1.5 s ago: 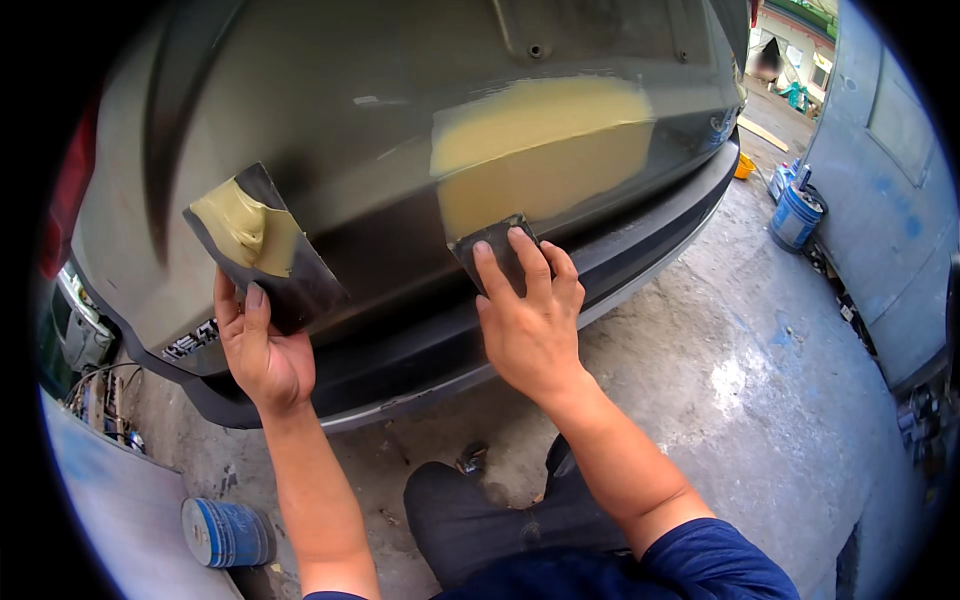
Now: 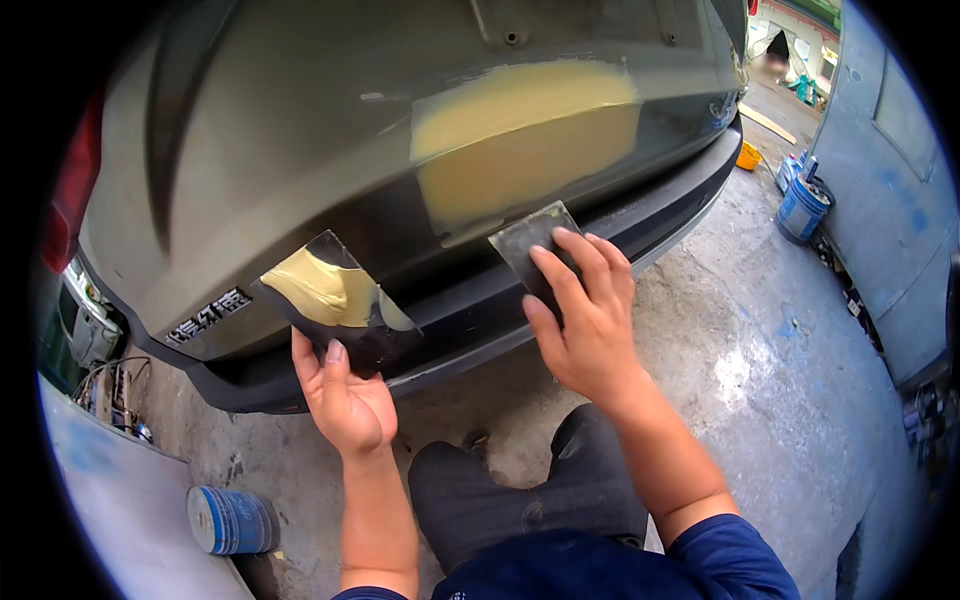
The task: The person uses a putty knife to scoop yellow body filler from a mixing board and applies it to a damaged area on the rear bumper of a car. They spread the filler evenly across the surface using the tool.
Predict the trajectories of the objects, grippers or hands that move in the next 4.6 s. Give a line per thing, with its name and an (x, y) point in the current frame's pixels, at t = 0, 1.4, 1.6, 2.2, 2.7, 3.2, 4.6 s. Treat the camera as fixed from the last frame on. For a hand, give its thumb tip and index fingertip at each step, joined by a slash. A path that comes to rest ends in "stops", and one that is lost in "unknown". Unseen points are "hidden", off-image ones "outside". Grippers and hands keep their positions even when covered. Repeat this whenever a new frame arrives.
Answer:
metal mixing board with yellow filler: (336, 303) (326, 322) (325, 325) (332, 323) (331, 328) (331, 326) (427, 325)
dark flat putty knife: (540, 252) (485, 252) (497, 261) (521, 168) (520, 174) (519, 187) (524, 306)
left hand: (334, 348)/(307, 302) (325, 362)/(299, 320) (324, 365)/(299, 322) (326, 360)/(305, 317) (327, 364)/(304, 323) (327, 365)/(305, 323) (421, 378)/(399, 316)
right hand: (536, 307)/(535, 257) (483, 298)/(472, 252) (497, 307)/(488, 257) (514, 226)/(517, 171) (514, 231)/(516, 176) (515, 238)/(512, 185) (541, 366)/(528, 315)

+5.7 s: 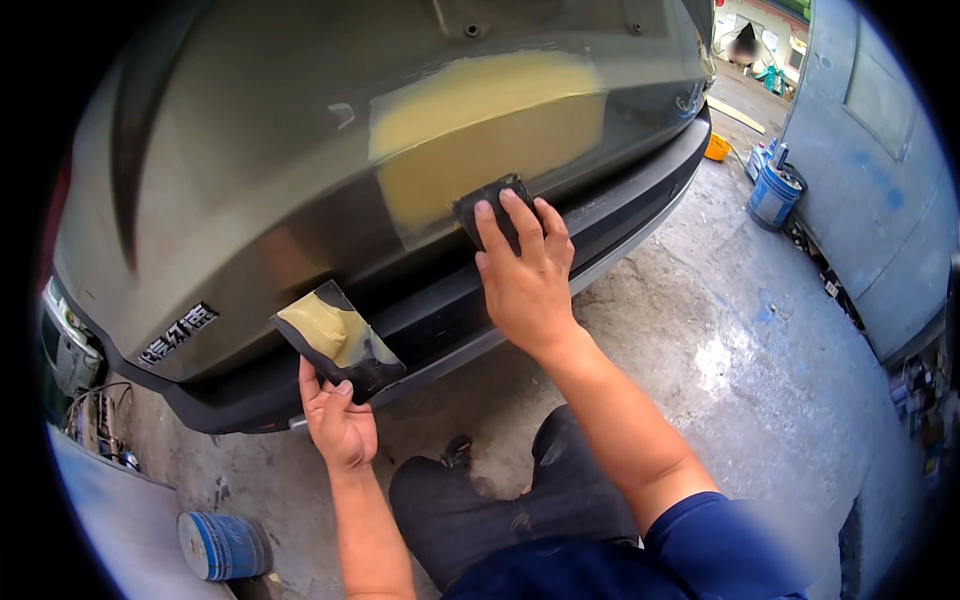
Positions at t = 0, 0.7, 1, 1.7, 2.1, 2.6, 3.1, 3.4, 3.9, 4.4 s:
metal mixing board with yellow filler: (338, 340) (336, 339) (339, 337) (346, 334) (345, 335) (340, 334) (317, 351) (318, 365) stops
dark flat putty knife: (495, 211) (485, 233) (509, 238) (452, 166) (458, 211) (479, 258) (457, 260) (437, 174) (443, 248) (505, 171)
left hand: (346, 388)/(313, 338) (344, 387)/(311, 337) (347, 386)/(315, 332) (348, 379)/(320, 328) (350, 380)/(319, 330) (346, 383)/(316, 328) (331, 418)/(292, 345) (328, 423)/(290, 358) unknown
right hand: (490, 257)/(483, 210) (483, 278)/(476, 231) (508, 291)/(502, 238) (451, 229)/(444, 170) (455, 265)/(448, 214) (477, 313)/(468, 264) (475, 324)/(460, 271) (443, 238)/(433, 174) (444, 294)/(433, 245) (498, 236)/(503, 174)

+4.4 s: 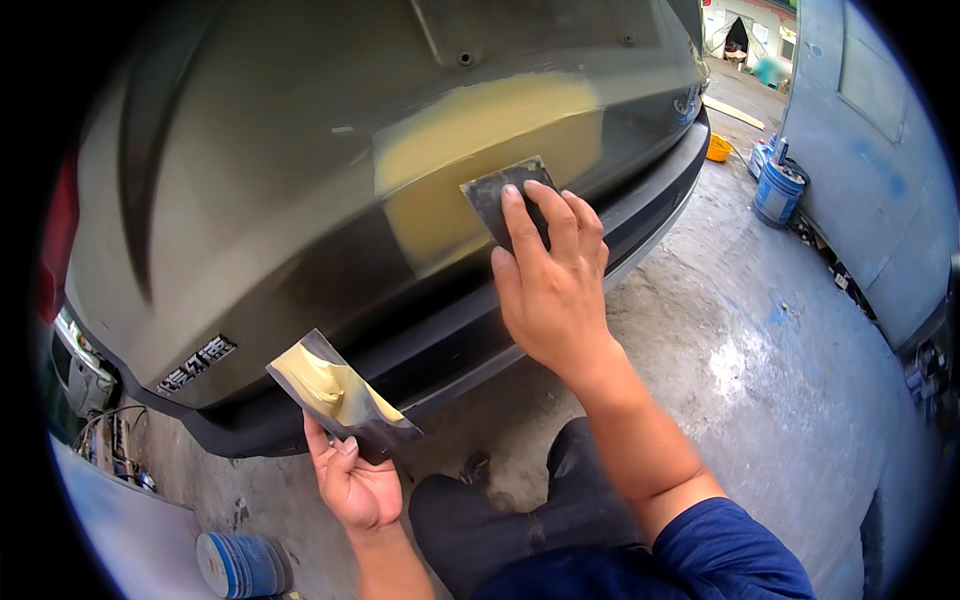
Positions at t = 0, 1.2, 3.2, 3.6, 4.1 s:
metal mixing board with yellow filler: (341, 394) (356, 388) (488, 381) (462, 353) (332, 357)
dark flat putty knife: (509, 198) (495, 269) (583, 333) (544, 356) (542, 176)
left hand: (350, 448)/(315, 389) (364, 443)/(332, 382) (474, 419)/(462, 369) (451, 409)/(427, 367) (332, 389)/(307, 352)
right hand: (506, 262)/(507, 201) (500, 318)/(493, 271) (590, 387)/(588, 348) (566, 401)/(557, 373) (539, 234)/(540, 179)

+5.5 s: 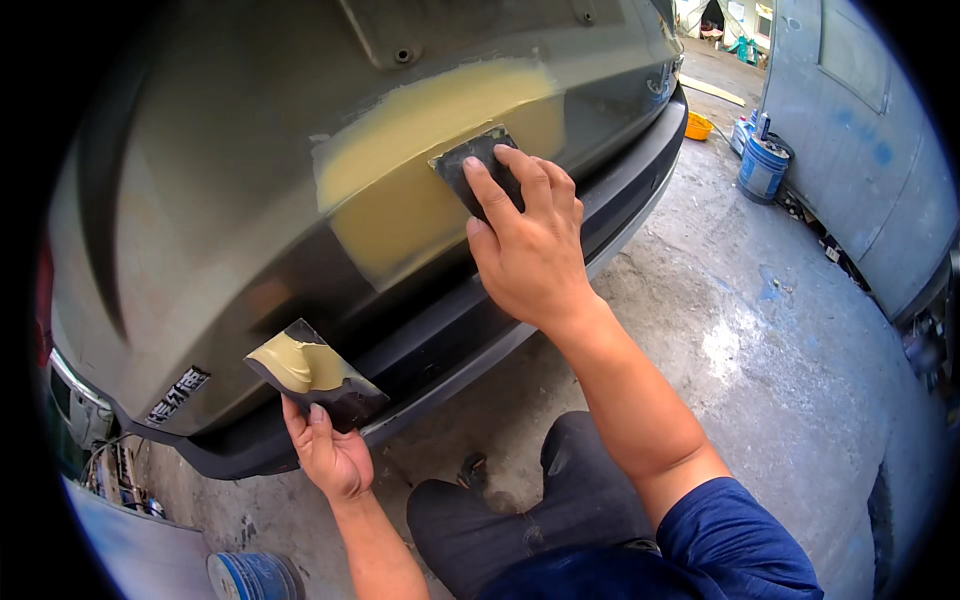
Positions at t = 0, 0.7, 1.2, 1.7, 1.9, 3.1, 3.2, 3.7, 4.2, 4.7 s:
metal mixing board with yellow filler: (312, 374) (313, 375) (313, 375) (314, 375) (315, 375) (340, 376) stops
dark flat putty knife: (477, 167) (481, 169) (482, 178) (493, 227) (497, 237) (455, 164) (457, 173) (481, 247) (529, 187) (509, 209)
right hand: (483, 227)/(474, 173) (491, 227)/(481, 172) (488, 236)/(478, 183) (498, 275)/(487, 230) (506, 285)/(492, 241) (466, 228)/(457, 166) (464, 235)/(457, 174) (485, 291)/(477, 242) (532, 240)/(533, 185) (515, 256)/(505, 207)

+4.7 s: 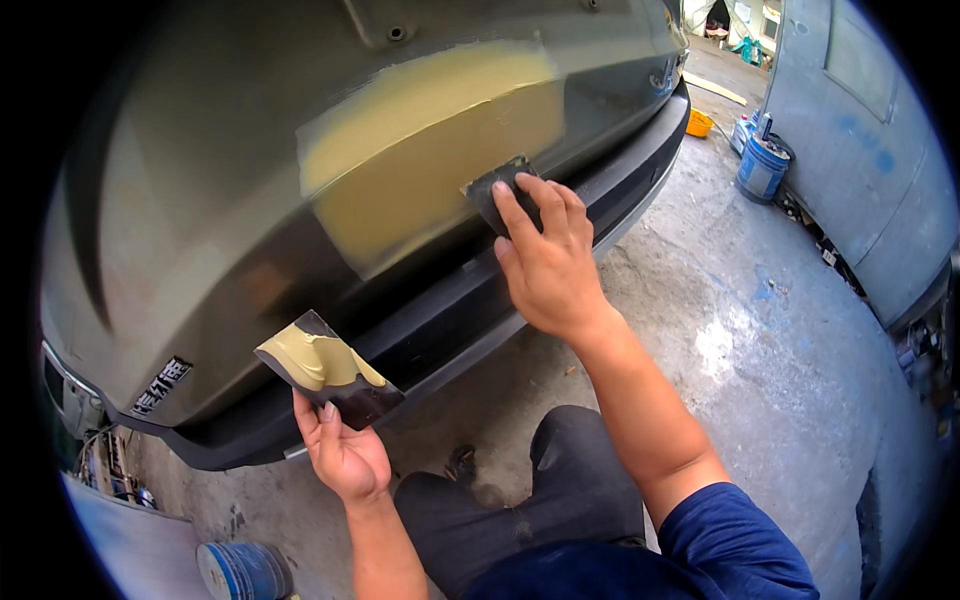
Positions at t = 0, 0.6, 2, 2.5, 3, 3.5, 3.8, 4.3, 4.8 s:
metal mixing board with yellow filler: (327, 367) (398, 358) (336, 356) stops
dark flat putty knife: (504, 196) (517, 316) (518, 123) (510, 125) (500, 129) (508, 200) (534, 126) (532, 143) (530, 156)
left hand: (330, 410)/(304, 369) (396, 413)/(364, 355) (341, 401)/(310, 352) stops
right hand: (508, 246)/(500, 195) (540, 386)/(523, 334) (515, 178)/(518, 123) (514, 184)/(513, 130) (502, 190)/(502, 135) (515, 248)/(510, 202) (538, 180)/(540, 129) (537, 193)/(534, 144) (530, 206)/(529, 158)

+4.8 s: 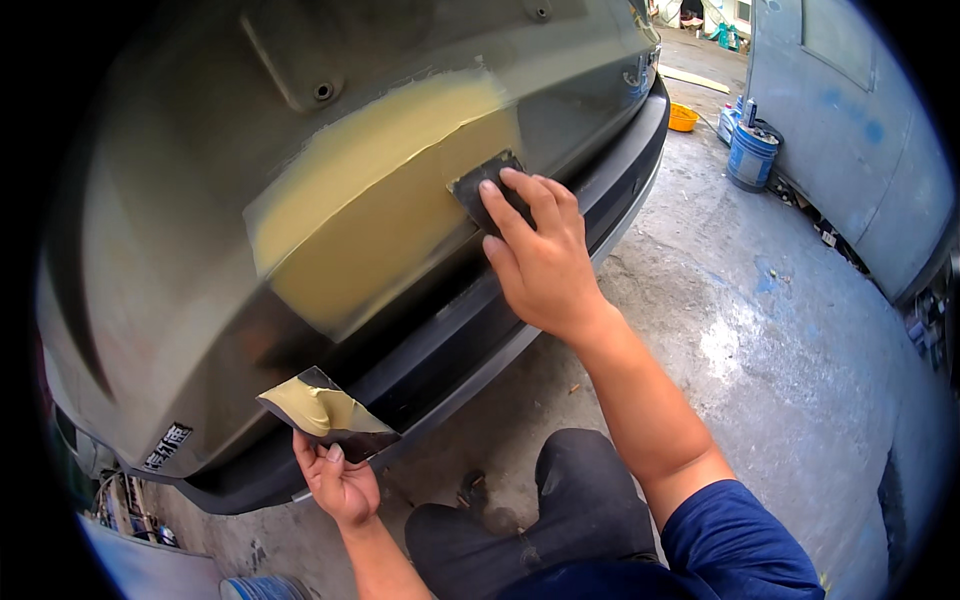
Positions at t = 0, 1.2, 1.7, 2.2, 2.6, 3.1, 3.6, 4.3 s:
metal mixing board with yellow filler: (327, 414) (356, 402) (455, 462) (479, 462) (430, 409) (325, 391) (326, 402) (327, 401)
dark flat putty knife: (490, 190) (561, 400) (531, 438) (502, 411) (486, 384) (540, 178) (509, 136) (511, 144)
left hand: (337, 456)/(300, 411) (381, 467)/(327, 405) (462, 473)/(469, 430) (446, 480)/(441, 430) (427, 456)/(408, 401) (328, 432)/(296, 391) stops
right hand: (497, 243)/(488, 194) (594, 419)/(557, 370) (546, 429)/(526, 378) (565, 434)/(508, 432) (518, 443)/(500, 412) (546, 230)/(553, 176) (514, 188)/(516, 132) (520, 194)/(520, 142)

